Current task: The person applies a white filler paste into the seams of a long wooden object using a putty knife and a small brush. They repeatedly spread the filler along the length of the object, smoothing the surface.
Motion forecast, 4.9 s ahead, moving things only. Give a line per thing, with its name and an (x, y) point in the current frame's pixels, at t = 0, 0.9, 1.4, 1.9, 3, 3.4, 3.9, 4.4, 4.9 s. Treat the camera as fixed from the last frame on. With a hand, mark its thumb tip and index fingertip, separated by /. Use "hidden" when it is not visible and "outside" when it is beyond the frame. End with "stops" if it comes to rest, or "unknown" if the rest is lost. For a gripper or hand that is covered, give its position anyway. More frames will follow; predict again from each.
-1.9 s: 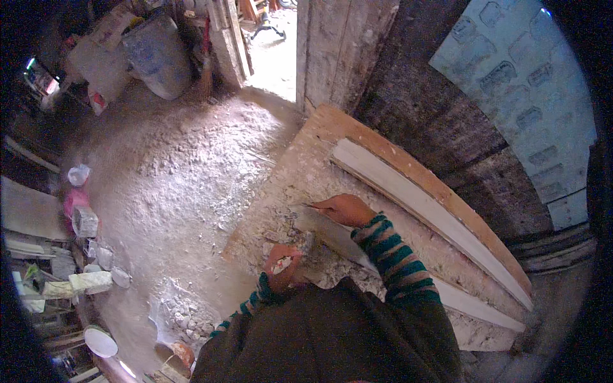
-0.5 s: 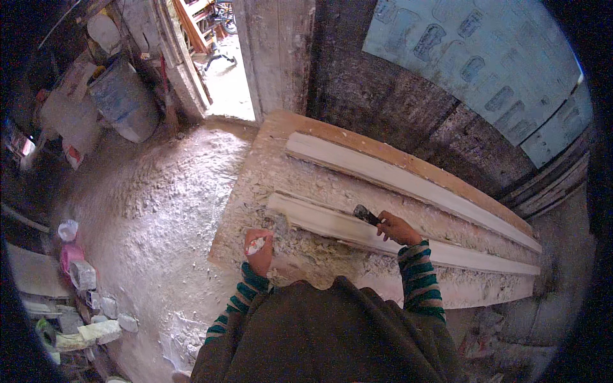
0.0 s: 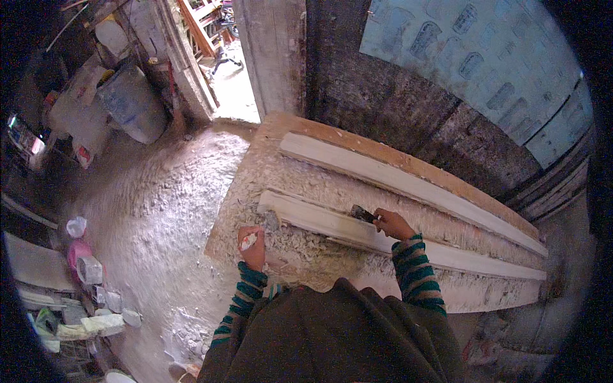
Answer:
putty knife with dark handle: (365, 215) (350, 212) (327, 204) (282, 190) (409, 236) (398, 240) (391, 227) (391, 222) (401, 235)
small paste-covered brush: (259, 232) (259, 235) (263, 233) (261, 233) (326, 215) (239, 180) (271, 192) (325, 201) (264, 195)
left hand: (261, 231)/(258, 231) (263, 232)/(260, 233) (264, 232)/(261, 231) (264, 231)/(261, 231) (331, 212)/(328, 212) (246, 178)/(244, 179) (270, 188)/(268, 190) (324, 194)/(321, 197) (272, 186)/(267, 192)
right hand: (375, 221)/(376, 220) (360, 220)/(362, 216) (336, 212)/(339, 206) (294, 199)/(297, 191) (408, 249)/(409, 248) (398, 254)/(401, 251) (387, 244)/(396, 234) (387, 238)/(395, 227) (400, 253)/(408, 244)

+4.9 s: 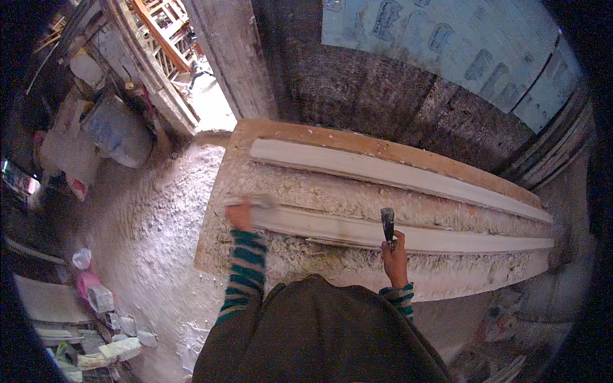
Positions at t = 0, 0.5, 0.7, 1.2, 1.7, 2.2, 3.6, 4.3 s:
putty knife with dark handle: (389, 228) (384, 222) (400, 223) (404, 251) (408, 263) (407, 260) (377, 249) (356, 247)
small paste-covered brush: (251, 201) (236, 210) (260, 224) (345, 223) (364, 221) (295, 200) (314, 217) (281, 209)
left hand: (258, 191)/(254, 198) (225, 201)/(226, 206) (251, 213)/(251, 215) (342, 226)/(340, 219) (363, 220)/(359, 215) (297, 200)/(295, 200) (312, 217)/(307, 212) (276, 203)/(269, 203)
right hand: (389, 246)/(397, 236) (391, 234)/(392, 224) (407, 234)/(408, 225) (407, 264)/(410, 255) (410, 275)/(413, 267) (410, 273)/(411, 264) (385, 264)/(387, 252) (364, 259)/(366, 249)

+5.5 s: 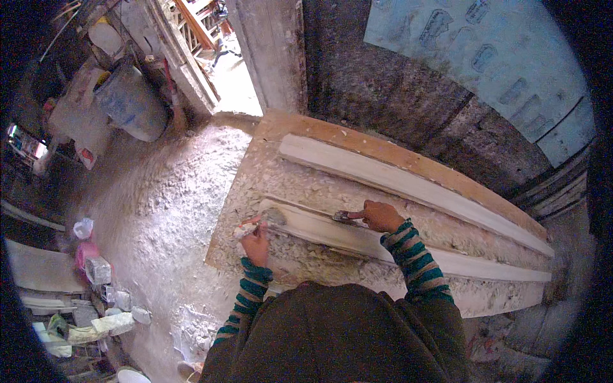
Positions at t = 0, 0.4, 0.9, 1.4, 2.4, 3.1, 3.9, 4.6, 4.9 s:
putty knife with dark handle: (349, 217) (363, 218) (339, 216) (335, 213) (299, 202) (287, 199) (386, 231) (355, 260) (353, 277)
small paste-covered brush: (262, 222) (262, 223) (261, 223) (262, 226) (261, 225) (264, 223) (278, 209) (269, 212) (255, 206)
left hand: (264, 223)/(257, 221) (265, 224)/(258, 222) (267, 225)/(259, 222) (266, 226)/(260, 224) (267, 223)/(260, 220) (269, 224)/(262, 220) (284, 212)/(280, 209) (269, 218)/(265, 212) (257, 212)/(255, 206)
right hand: (366, 221)/(349, 217) (378, 221)/(360, 218) (360, 220)/(342, 217) (346, 215)/(330, 212) (316, 210)/(303, 203) (304, 205)/(290, 200) (385, 242)/(383, 225) (362, 273)/(361, 253) (357, 289)/(357, 271)

